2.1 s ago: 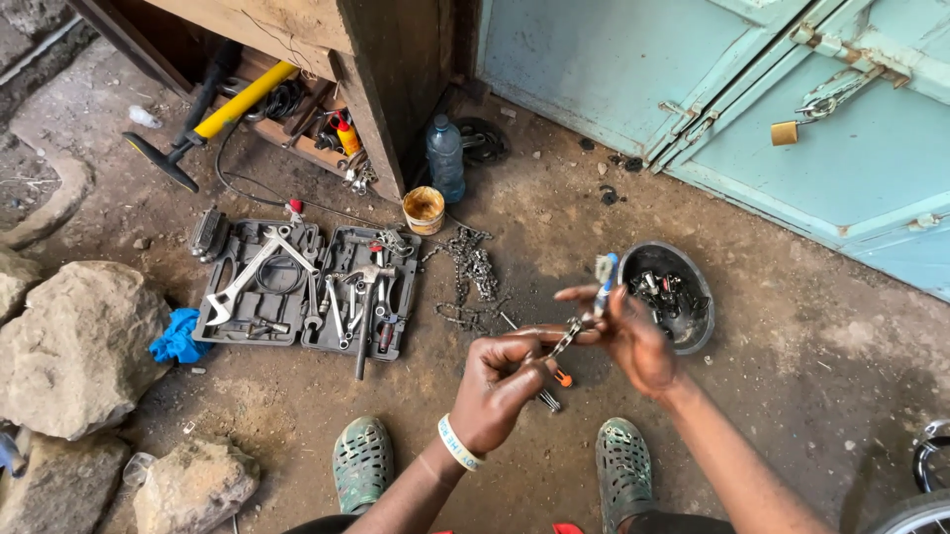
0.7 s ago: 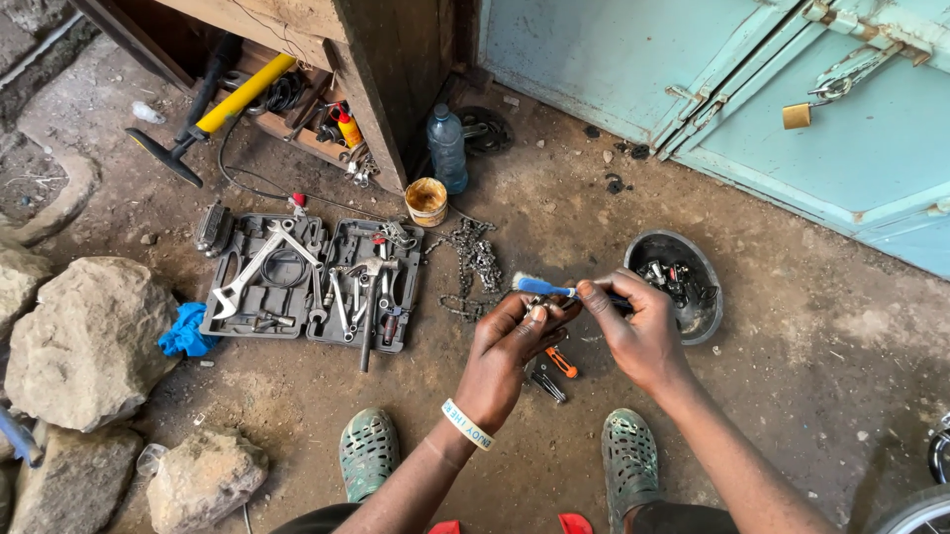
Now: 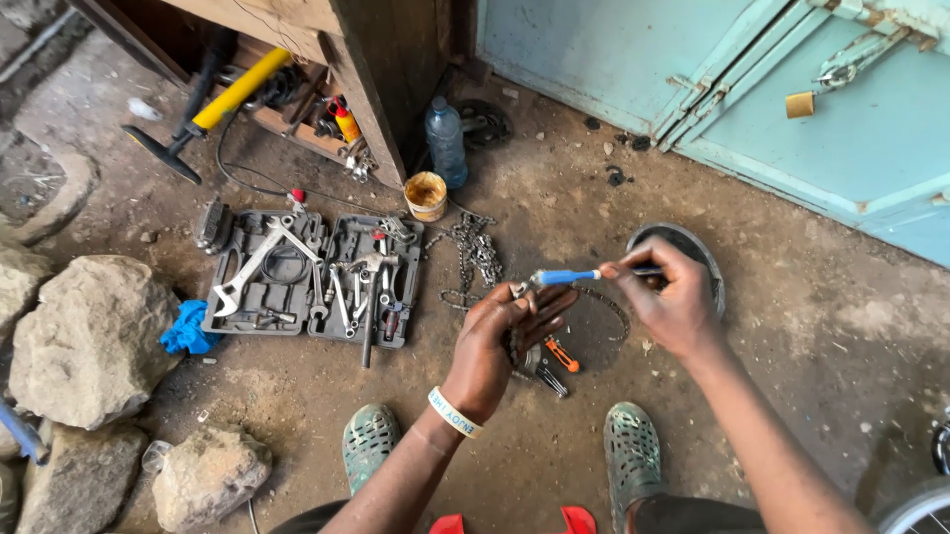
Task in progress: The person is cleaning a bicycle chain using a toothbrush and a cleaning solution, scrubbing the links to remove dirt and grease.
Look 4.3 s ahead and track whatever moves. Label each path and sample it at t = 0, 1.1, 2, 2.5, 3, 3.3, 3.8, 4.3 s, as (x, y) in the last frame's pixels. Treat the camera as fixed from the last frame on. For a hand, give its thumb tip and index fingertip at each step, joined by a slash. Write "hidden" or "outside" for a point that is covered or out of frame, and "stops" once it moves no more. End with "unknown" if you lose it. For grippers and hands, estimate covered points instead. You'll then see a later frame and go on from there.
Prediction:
blue toothbrush: (597, 274) (567, 290) (563, 279) (576, 278) (604, 258) (583, 262) (582, 276) (603, 258)
bicycle chain: (525, 291) (527, 305) (512, 292) (504, 281) (502, 262) (505, 274) (516, 285) (522, 286)
left hand: (530, 303)/(539, 310) (522, 301)/(524, 311) (506, 296)/(508, 305) (498, 289)/(501, 297) (492, 288)/(495, 295) (502, 291)/(503, 298) (515, 290)/(515, 302) (518, 296)/(517, 307)
right hand: (595, 270)/(610, 275) (581, 277)/(608, 282) (575, 273)/(601, 285) (584, 272)/(612, 282) (607, 257)/(629, 269) (586, 259)/(612, 270) (603, 258)/(629, 262) (616, 248)/(644, 251)

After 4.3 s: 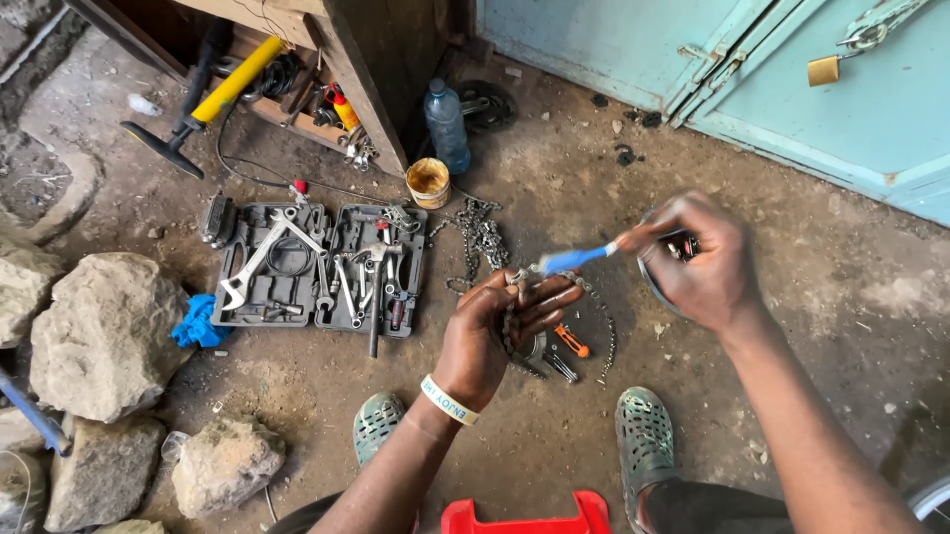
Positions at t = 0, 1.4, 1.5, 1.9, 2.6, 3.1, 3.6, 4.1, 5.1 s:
blue toothbrush: (609, 249) (594, 245) (599, 260) (630, 236) (564, 263) (593, 260) (617, 255) (610, 285) (585, 291)
bicycle chain: (522, 282) (510, 253) (519, 255) (579, 275) (529, 268) (526, 270) (527, 278) (532, 327) (520, 298)
left hand: (518, 292)/(518, 303) (489, 282)/(494, 291) (492, 284)/(497, 292) (558, 301)/(568, 312) (508, 272)/(526, 283) (500, 273)/(520, 280) (518, 281)/(531, 289) (556, 324)/(539, 338) (517, 308)/(515, 315)
right hand: (622, 239)/(652, 241) (597, 257)/(582, 260) (570, 272)/(569, 265) (608, 255)/(603, 247) (559, 276)/(572, 266) (592, 256)/(609, 262) (619, 246)/(630, 258) (619, 261)/(640, 286) (596, 275)/(611, 296)

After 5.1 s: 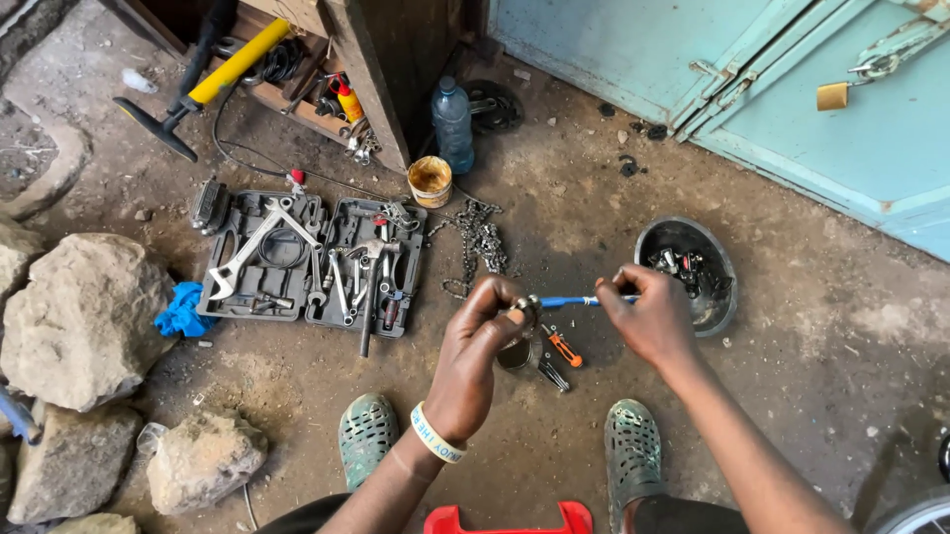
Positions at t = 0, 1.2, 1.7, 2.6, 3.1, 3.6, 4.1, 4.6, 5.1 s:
blue toothbrush: (588, 301) (553, 327) (578, 299) (675, 189) (621, 267) (569, 314) (549, 348) (551, 343) (553, 337)
bicycle chain: (527, 309) (528, 268) hidden (647, 252) (565, 296) (541, 323) (535, 339) (512, 355) (508, 358)
left hand: (524, 319)/(521, 325) (579, 276)/(520, 295) unknown
right hand: (600, 285)/(614, 308) (530, 356)/(540, 334) (497, 322)/(516, 321) (624, 296)/(628, 298) (596, 295)/(595, 314) (557, 333)/(552, 339) (541, 353)/(542, 351) (518, 347)/(522, 338) (565, 337)/(567, 336)

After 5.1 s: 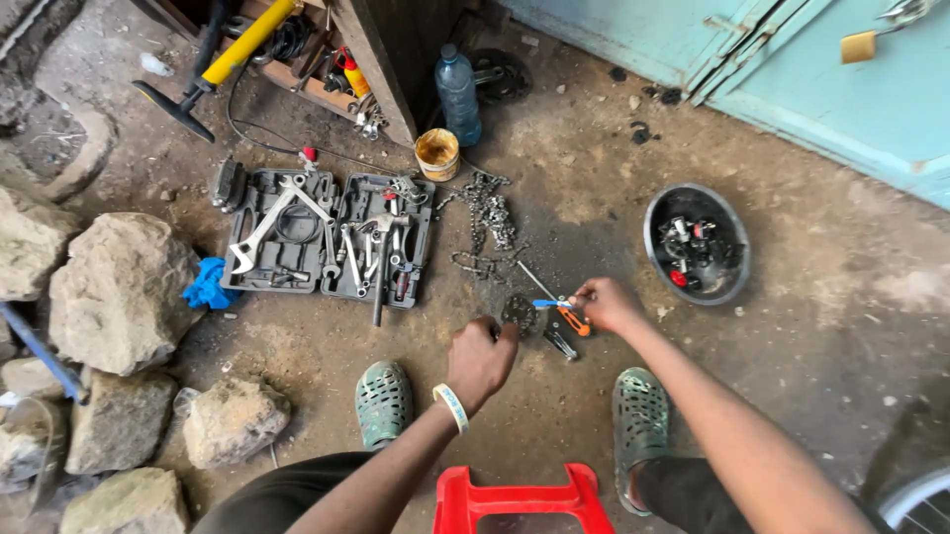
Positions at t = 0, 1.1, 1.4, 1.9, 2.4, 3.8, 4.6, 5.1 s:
blue toothbrush: (561, 303) (621, 291) (617, 293) (622, 272) (622, 260) (620, 251) (590, 251) (590, 246)
bicycle chain: (514, 319) (559, 306) (556, 321) (557, 304) (559, 295) (550, 255) (533, 247) (520, 251)
left hand: (515, 331)/(507, 352) (558, 336)/(558, 337) (553, 348)/(546, 346) (544, 342)/(538, 348) (545, 333)/(536, 339) (533, 266)/(504, 285) (538, 254)/(555, 241) (531, 257)/(551, 239)
right hand: (573, 302)/(575, 302) (623, 291)/(626, 296) (623, 283)/(632, 285) (627, 265)/(639, 276) (629, 254)/(633, 258) (590, 271)/(589, 262) (578, 261)/(582, 256) (605, 246)/(610, 249)

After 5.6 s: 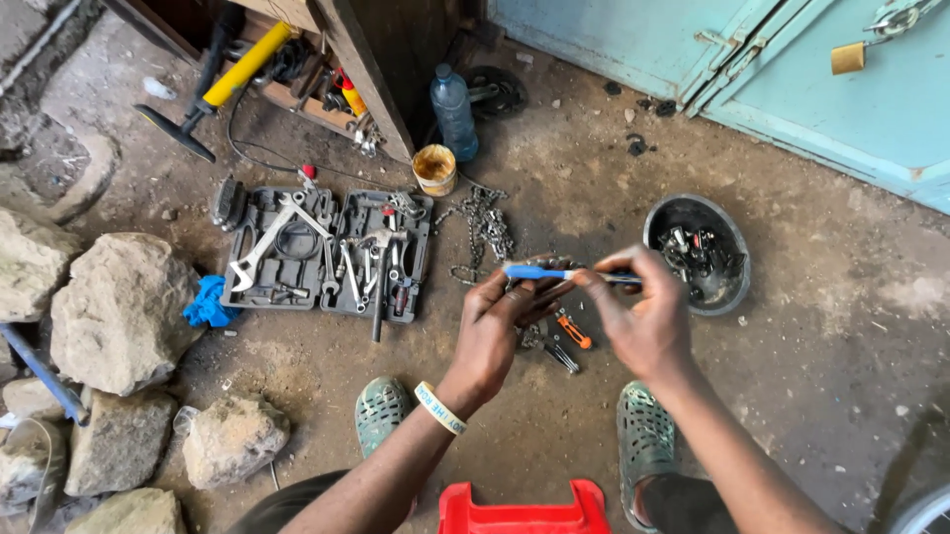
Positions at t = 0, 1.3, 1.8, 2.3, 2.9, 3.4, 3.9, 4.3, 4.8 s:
blue toothbrush: (568, 274) (624, 235) (599, 251) (581, 256) (588, 246) (609, 259) (619, 272) (626, 289) (622, 291)
bicycle chain: (537, 264) (533, 258) (523, 255) (523, 248) (539, 255) (556, 287) (560, 305) (552, 326) (559, 329)
left hand: (532, 282)/(549, 258) (527, 278)/(548, 248) (524, 274)/(544, 248) (520, 270)/(535, 241) (534, 271)/(556, 240) (573, 294)/(563, 295) (578, 316)/(553, 324) (587, 328)/(555, 336) (590, 333)/(557, 341)
right hand: (575, 271)/(599, 269) (624, 241)/(646, 241) (605, 252)/(629, 256) (599, 255)/(622, 261) (602, 247)/(596, 261) (632, 239)/(599, 239) (620, 249)/(617, 246) (641, 255)/(664, 274) (651, 257)/(670, 277)

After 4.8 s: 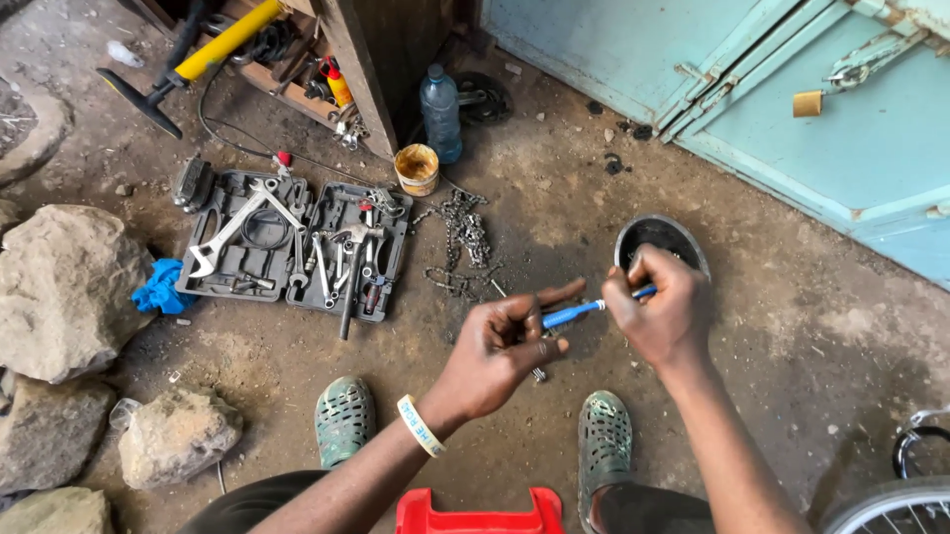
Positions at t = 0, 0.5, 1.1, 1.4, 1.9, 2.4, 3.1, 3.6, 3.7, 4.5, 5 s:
blue toothbrush: (598, 306) (632, 281) (573, 315) (569, 322) (585, 291) (578, 272) (604, 260) (580, 276) (598, 261) (593, 261) (592, 251)
bicycle chain: (540, 338) (562, 317) (550, 290) (553, 287) (553, 278) (528, 281) (530, 269) (550, 262) (526, 270) (526, 274) (535, 261)
left hand: (571, 344)/(538, 350) (568, 343)/(535, 354) (551, 304)/(523, 294) (556, 305)/(561, 300) (542, 283)/(533, 308) (516, 269)/(521, 286) (517, 278)/(518, 299) (508, 276)/(507, 289) (506, 278)/(505, 287) (508, 288)/(506, 298) (543, 284)/(511, 300)
right hand: (627, 275)/(644, 295) (643, 258)/(656, 277) (576, 276)/(568, 284) (570, 283)/(566, 299) (597, 263)/(588, 287) (589, 263)/(605, 270) (604, 256)/(620, 265) (596, 262)/(612, 274) (601, 258)/(619, 268) (603, 254)/(616, 265) (601, 254)/(590, 264)

